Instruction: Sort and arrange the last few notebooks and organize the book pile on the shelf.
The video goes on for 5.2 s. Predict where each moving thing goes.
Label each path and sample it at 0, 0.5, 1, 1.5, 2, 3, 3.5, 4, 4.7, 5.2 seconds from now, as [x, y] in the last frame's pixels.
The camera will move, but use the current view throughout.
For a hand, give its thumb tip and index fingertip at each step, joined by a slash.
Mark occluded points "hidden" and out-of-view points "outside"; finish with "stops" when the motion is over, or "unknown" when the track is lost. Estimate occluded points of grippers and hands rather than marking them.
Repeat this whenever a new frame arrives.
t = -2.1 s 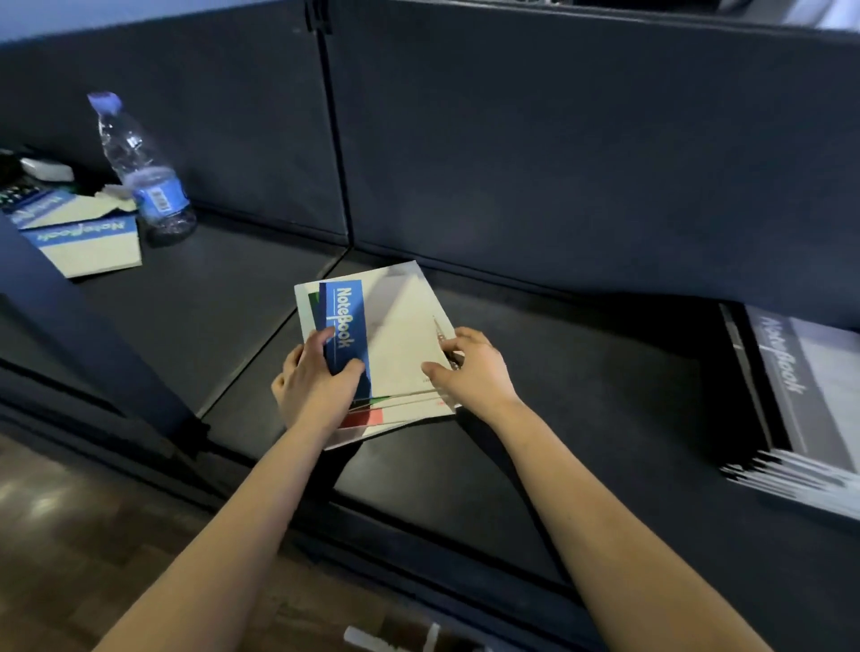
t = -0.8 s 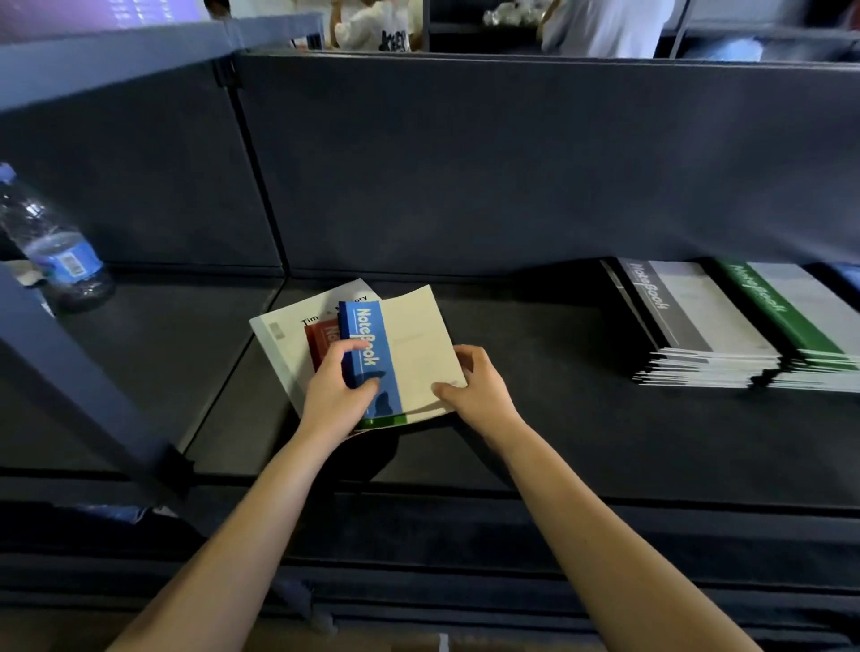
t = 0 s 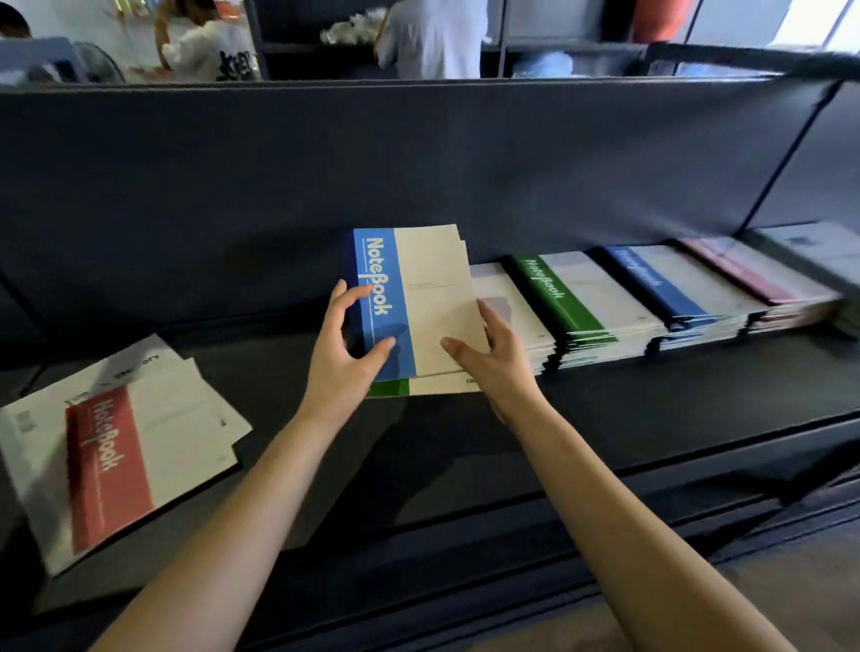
blue and white notebook: [417, 301] [584, 278] [659, 250] [653, 284] [665, 285] stops
green and white notebook: [421, 320] [585, 299] [597, 286] [562, 286] [568, 278] [588, 294] [590, 291] [590, 292] [583, 292] [583, 292]
left hand: [392, 337]/[374, 287] [581, 311]/[564, 262] [602, 292]/[600, 253] [572, 292]/[571, 259] [577, 285]/[575, 257] [453, 301]/[453, 276] [526, 305]/[503, 283] [524, 305]/[502, 282] [386, 297]/[396, 290] [101, 422]/[110, 407]
right hand: [439, 341]/[458, 304] [640, 314]/[663, 291] [733, 279]/[752, 266] [722, 294]/[737, 274] [633, 267]/[642, 239] [611, 293]/[618, 259] [548, 294]/[539, 273] [556, 291]/[548, 279] [409, 314]/[400, 286] [158, 415]/[154, 375]

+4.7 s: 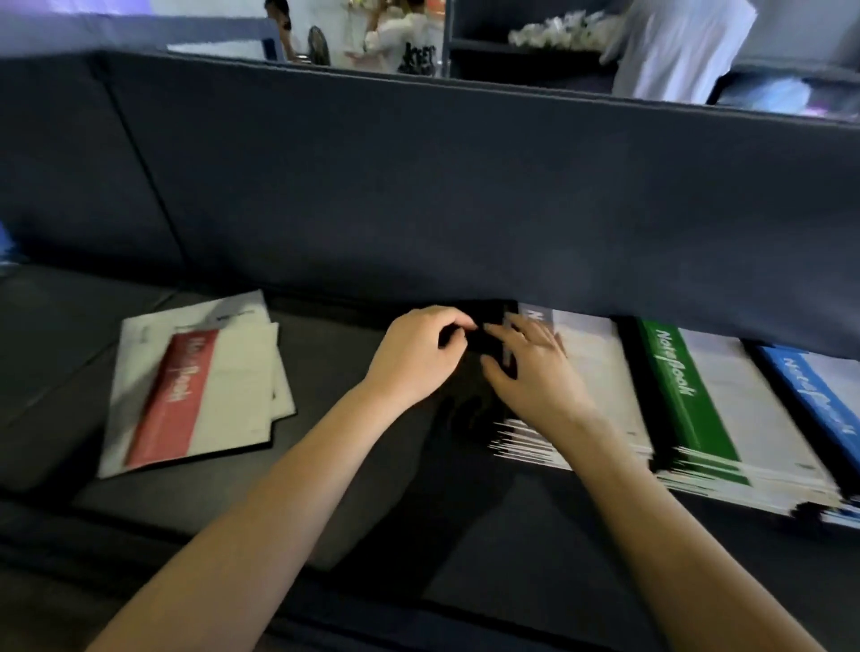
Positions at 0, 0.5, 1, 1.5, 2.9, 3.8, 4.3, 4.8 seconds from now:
red and white notebook: [204, 393] [204, 393] [200, 381] [198, 392] [416, 349] outside outside outside
large white Time & Memory notebook: [192, 376] [192, 376] [207, 375] [211, 378] [444, 322] outside outside [857, 443]
left hand: [461, 329]/[476, 325] [181, 360]/[195, 348] [173, 400]/[161, 354] [151, 379]/[138, 341] [389, 330]/[382, 305] outside outside [840, 432]/[803, 363]
right hand: [483, 355]/[485, 320] [225, 370]/[237, 332] [185, 376]/[212, 347] [214, 372]/[240, 338] [456, 364]/[489, 301] outside outside outside

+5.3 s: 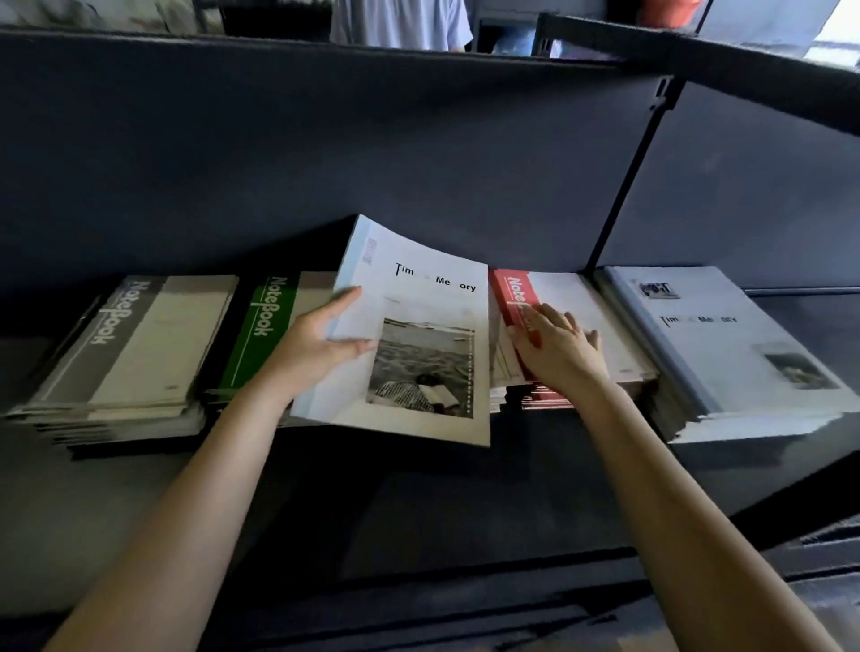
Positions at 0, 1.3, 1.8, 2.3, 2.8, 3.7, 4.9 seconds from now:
large white Time & Memory notebook: [406, 336] [635, 323] [643, 347] [673, 311] [714, 315] [710, 333] [710, 333]
left hand: [376, 342]/[362, 284] [565, 310]/[577, 264] [540, 325]/[547, 302] [543, 328]/[545, 302] [543, 327]/[550, 303] [418, 303]/[417, 273] [433, 290]/[398, 274]
right hand: [511, 325]/[523, 302] [706, 314]/[718, 261] [565, 343]/[591, 330] [654, 352]/[646, 330] [687, 357]/[687, 337] [469, 319]/[474, 287] [464, 313]/[490, 313]

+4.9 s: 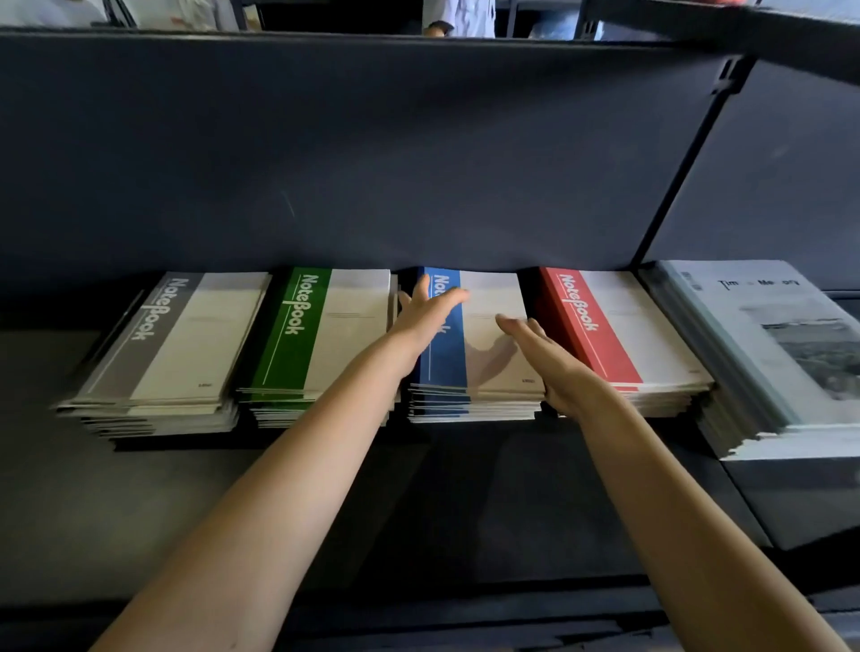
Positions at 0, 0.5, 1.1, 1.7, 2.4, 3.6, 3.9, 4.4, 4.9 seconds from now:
left hand: [466, 290]/[429, 272] [439, 247]/[431, 276] [442, 256]/[434, 284] [449, 397]/[404, 353] [459, 402]/[405, 352] [435, 418]/[409, 371] [427, 414]/[409, 375] [347, 405]/[333, 371] [288, 380]/[242, 335]
right hand: [499, 314]/[524, 313] [497, 309]/[505, 322] [498, 312]/[532, 306] [499, 393]/[539, 331] [494, 394]/[534, 341] [515, 418]/[535, 362] [522, 416]/[532, 370] [512, 371]/[519, 313] [333, 402]/[378, 336]

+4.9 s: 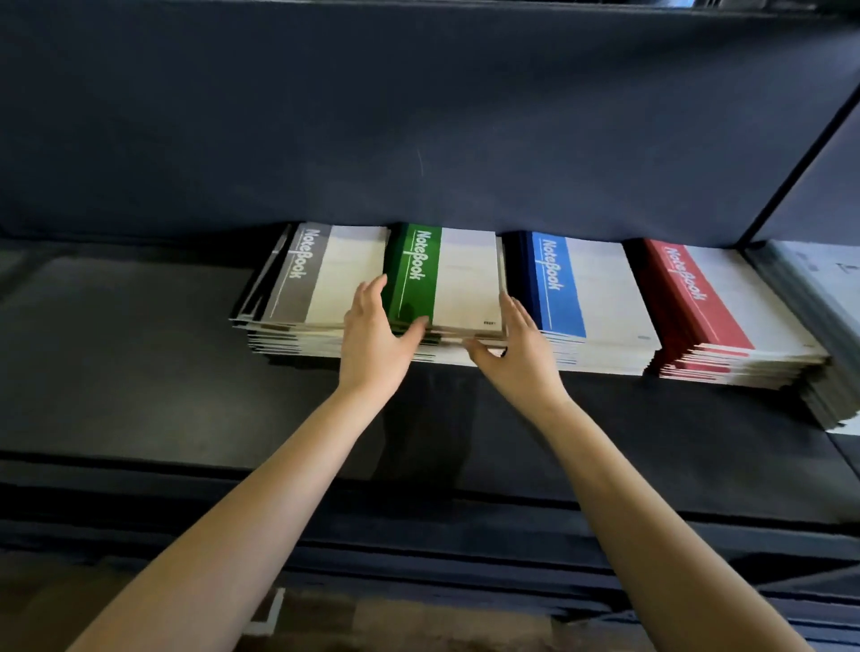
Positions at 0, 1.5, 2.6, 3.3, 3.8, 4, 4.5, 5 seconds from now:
left hand: [424, 315]/[384, 274] [410, 333]/[384, 289] [419, 336]/[380, 285] [419, 346]/[382, 291] [416, 352]/[376, 295] [381, 361]/[355, 304] [262, 328]/[216, 272] [266, 323]/[244, 286]
right hand: [462, 338]/[501, 285] [460, 337]/[512, 296] [462, 340]/[509, 296] [472, 353]/[510, 304] [475, 354]/[518, 301] [464, 324]/[500, 255] [295, 338]/[340, 269] [325, 328]/[376, 283]

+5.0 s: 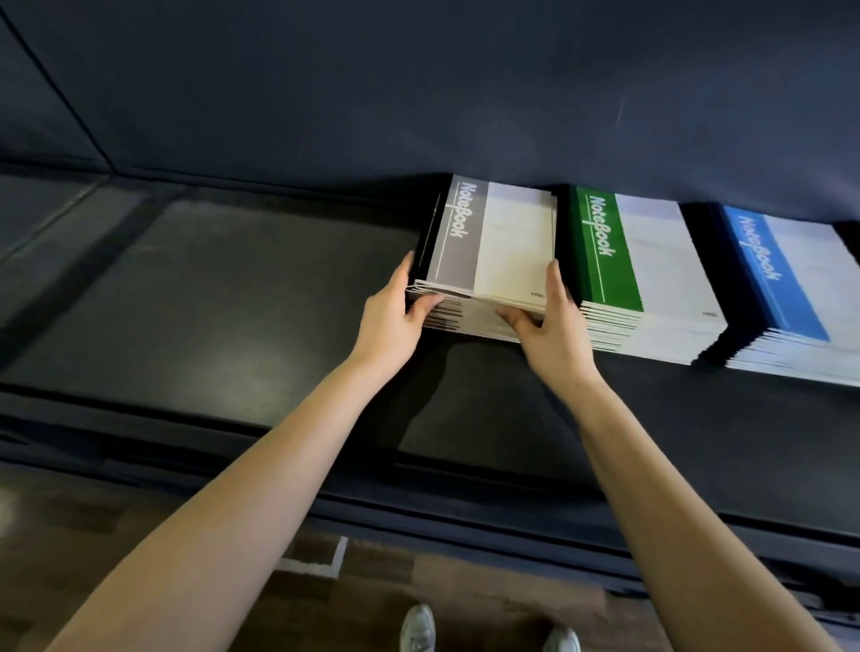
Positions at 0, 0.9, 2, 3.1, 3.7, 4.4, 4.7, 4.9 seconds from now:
left hand: [435, 294]/[406, 250] [439, 300]/[407, 239] [429, 305]/[405, 243] [441, 295]/[409, 244] [430, 293]/[416, 255] [425, 303]/[394, 214] [558, 288]/[556, 190] [686, 315]/[702, 224]
right hand: [502, 305]/[557, 256] [502, 314]/[548, 271] [501, 327]/[547, 275] [494, 314]/[554, 267] [518, 302]/[545, 260] [531, 337]/[567, 271] [641, 316]/[656, 255] [774, 344]/[792, 288]

